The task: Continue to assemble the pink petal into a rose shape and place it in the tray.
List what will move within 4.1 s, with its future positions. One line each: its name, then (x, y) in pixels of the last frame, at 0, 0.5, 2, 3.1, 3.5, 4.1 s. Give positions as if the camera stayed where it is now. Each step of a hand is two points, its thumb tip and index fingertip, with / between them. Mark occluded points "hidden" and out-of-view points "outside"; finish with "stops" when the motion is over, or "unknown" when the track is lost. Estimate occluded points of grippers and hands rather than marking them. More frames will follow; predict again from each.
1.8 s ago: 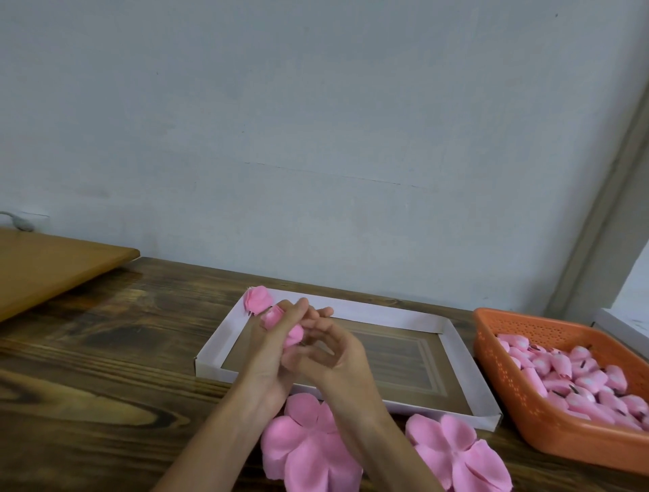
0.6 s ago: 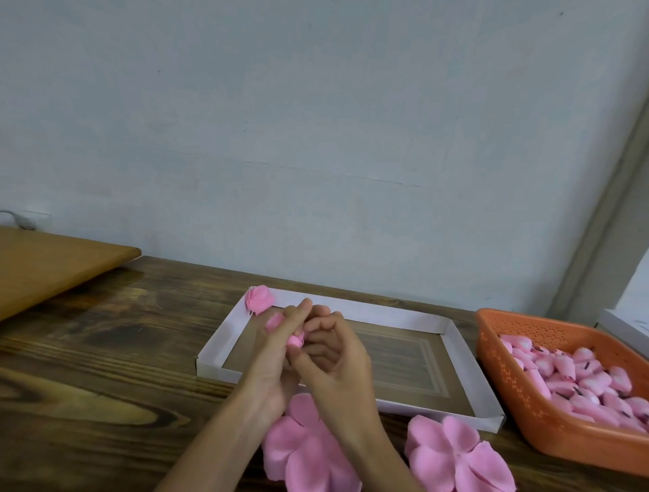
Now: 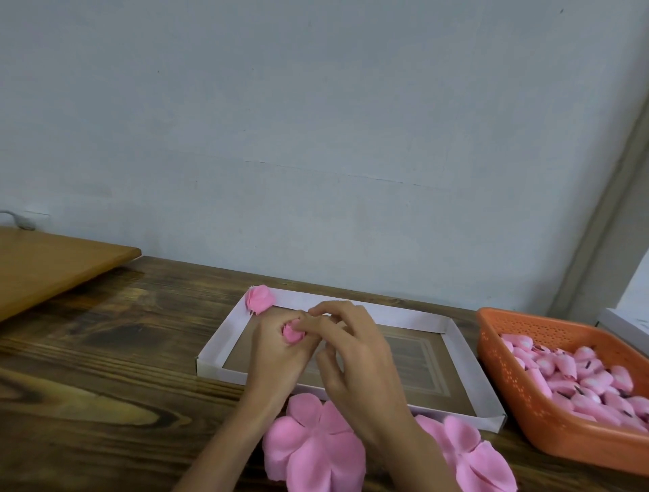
pink foam rose: (292, 332) (297, 336) (287, 334) (296, 337) (295, 335) (303, 341)
pink five-lobed petal sheet: (314, 436) (314, 436) (317, 411) (336, 375) (334, 382) (326, 381)
left hand: (322, 325)/(302, 344) (321, 331)/(312, 344) (315, 307)/(302, 341) (330, 309)/(329, 327) (325, 310)/(334, 316) (333, 304)/(347, 311)
right hand: (331, 347)/(296, 327) (330, 351)/(301, 330) (308, 373)/(316, 374) (337, 336)/(335, 341) (323, 347)/(328, 346) (323, 337)/(323, 351)

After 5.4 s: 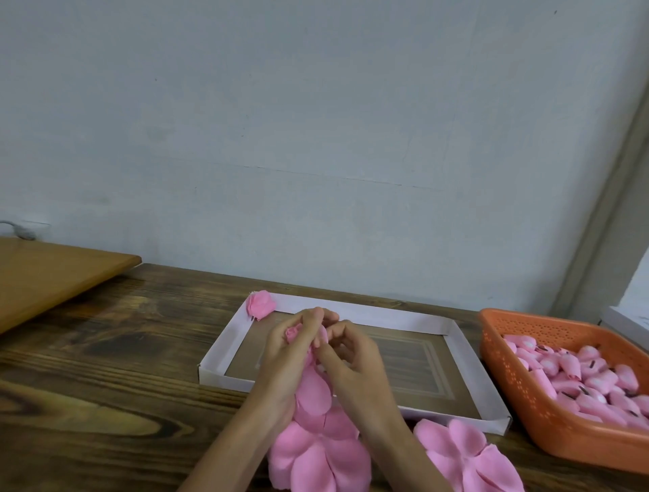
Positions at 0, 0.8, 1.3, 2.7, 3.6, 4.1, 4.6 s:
pink foam rose: (297, 337) (297, 336) (299, 334) (305, 332) (298, 331) (278, 325) (271, 324)
pink five-lobed petal sheet: (313, 383) (313, 385) (318, 373) (327, 362) (320, 364) (300, 362) (296, 356)
left hand: (323, 307)/(334, 322) (333, 322)/(317, 330) (329, 317)/(339, 317) (329, 315)/(343, 321) (325, 315)/(332, 328) (305, 301)/(309, 317) (301, 303)/(304, 318)
right hand: (315, 329)/(312, 345) (302, 352)/(301, 335) (310, 350)/(312, 323) (331, 325)/(326, 323) (323, 324)/(324, 319) (306, 343)/(320, 318) (319, 331)/(330, 326)

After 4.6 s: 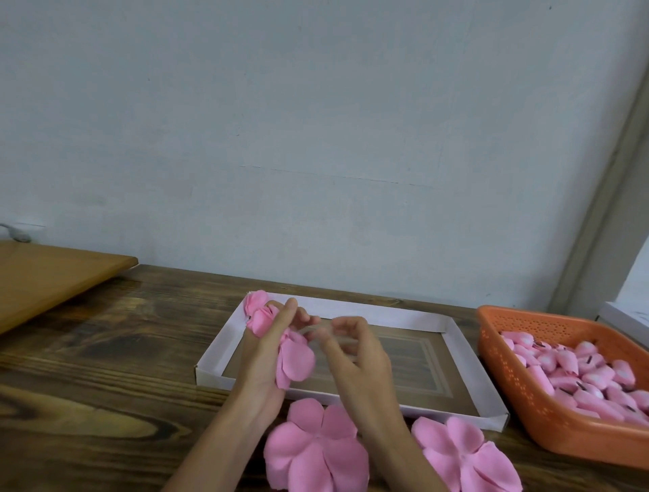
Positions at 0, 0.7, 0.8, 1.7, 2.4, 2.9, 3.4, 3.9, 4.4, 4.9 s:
pink foam rose: (267, 324) (288, 326) (294, 328) (298, 326) (309, 324) (314, 320) (297, 317) (300, 318) (311, 322) (324, 324)
pink five-lobed petal sheet: (293, 356) (310, 354) (313, 358) (304, 356) (311, 353) (319, 354) (312, 343) (320, 335) (319, 339) hidden
left hand: (297, 303)/(300, 317) (327, 321)/(315, 328) (334, 328)/(325, 329) (298, 305)/(310, 337) (309, 305)/(326, 329) (321, 331)/(330, 330) (305, 330)/(315, 333) (306, 324)/(323, 329) (321, 321)/(329, 330) (322, 349)/(338, 312)
right hand: (316, 330)/(326, 325) (325, 328)/(322, 335) (325, 330)/(321, 332) (312, 332)/(305, 338) (305, 343)/(316, 331) (319, 337)/(321, 326) (312, 356)/(326, 333) (335, 333)/(347, 323) (333, 321)/(339, 317) (314, 328)/(329, 318)

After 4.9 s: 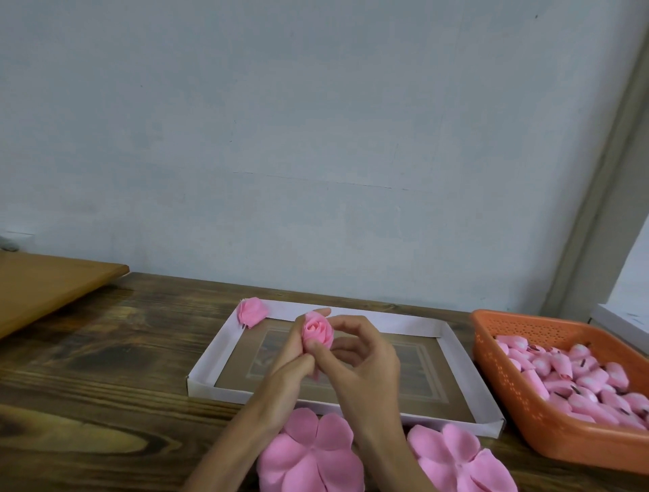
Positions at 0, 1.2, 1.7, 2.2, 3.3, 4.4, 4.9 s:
pink foam rose: (317, 332) (316, 349) (311, 362) (291, 346) (276, 338) (286, 339) (295, 340)
left hand: (316, 357)/(333, 320) (341, 370)/(338, 339) (342, 387)/(345, 350) (334, 350)/(319, 352) (311, 326)/(300, 342) (300, 314)/(309, 333) (296, 306)/(305, 339)
right hand: (307, 337)/(323, 326) (317, 363)/(315, 345) (311, 376)/(309, 359) (330, 325)/(333, 318) (307, 344)/(305, 352) (291, 355)/(299, 345) (288, 363)/(298, 339)

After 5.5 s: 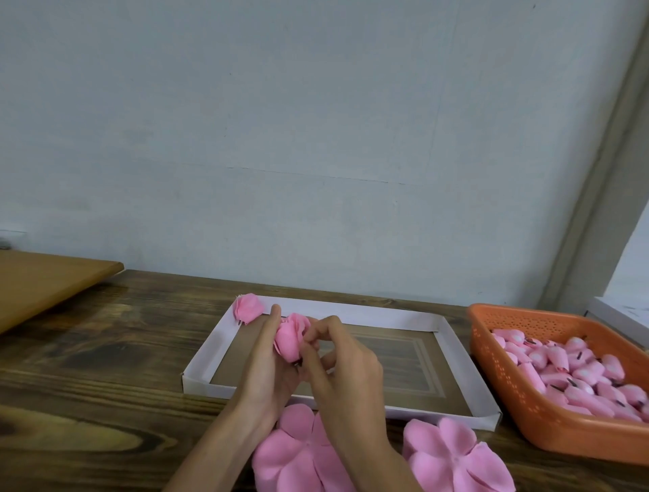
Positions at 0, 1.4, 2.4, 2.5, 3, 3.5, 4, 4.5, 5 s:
pink foam rose: (292, 338) (289, 336) (287, 337) (288, 337) (279, 333) (281, 340) (277, 339) (298, 350) (302, 355)
left hand: (283, 303)/(309, 340) (284, 303)/(306, 332) (281, 303)/(307, 333) (283, 301)/(307, 333) (318, 325)/(308, 342) (314, 343)/(310, 347) (312, 340)/(303, 351) (316, 351)/(310, 322) (339, 375)/(315, 310)
right hand: (305, 348)/(308, 344) (280, 352)/(297, 340) (290, 352)/(291, 343) (288, 353)/(292, 346) (296, 354)/(314, 335) (281, 371)/(279, 331) (286, 354)/(277, 330) (292, 361)/(295, 330) (297, 362)/(296, 348)

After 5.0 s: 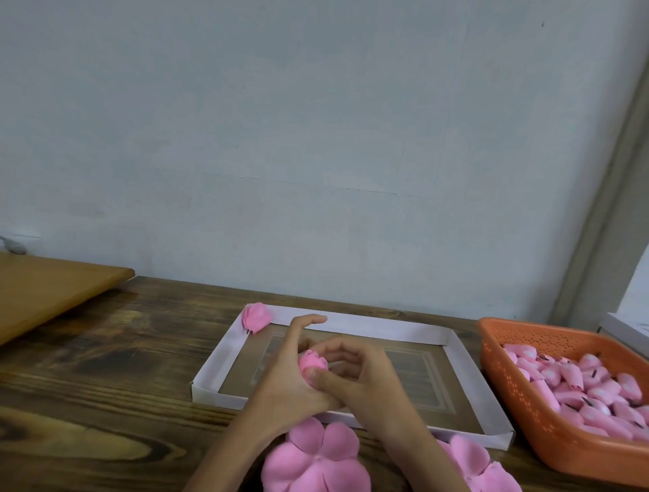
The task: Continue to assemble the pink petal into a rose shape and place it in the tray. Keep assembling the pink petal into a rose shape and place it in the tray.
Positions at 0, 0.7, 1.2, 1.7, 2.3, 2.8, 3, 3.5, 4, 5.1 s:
pink foam rose: (312, 366) (308, 360) (316, 373) (314, 364) (278, 311) (251, 327) (243, 329) (241, 332) stops
left hand: (349, 387)/(325, 320) (335, 373)/(327, 373) (338, 385)/(334, 390) (328, 386)/(324, 336) (301, 333)/(286, 334) (291, 341)/(279, 368) (290, 340)/(277, 369) (289, 338)/(278, 364) (287, 339)/(283, 367) (334, 388)/(317, 378)
right hand: (308, 373)/(306, 359) (318, 360)/(300, 341) (315, 380)/(312, 370) (312, 379)/(300, 353) (282, 303)/(280, 297) (261, 325)/(265, 321) (257, 325)/(256, 323) (257, 319)/(260, 324) (477, 276)/(478, 283) (563, 345)/(557, 314)

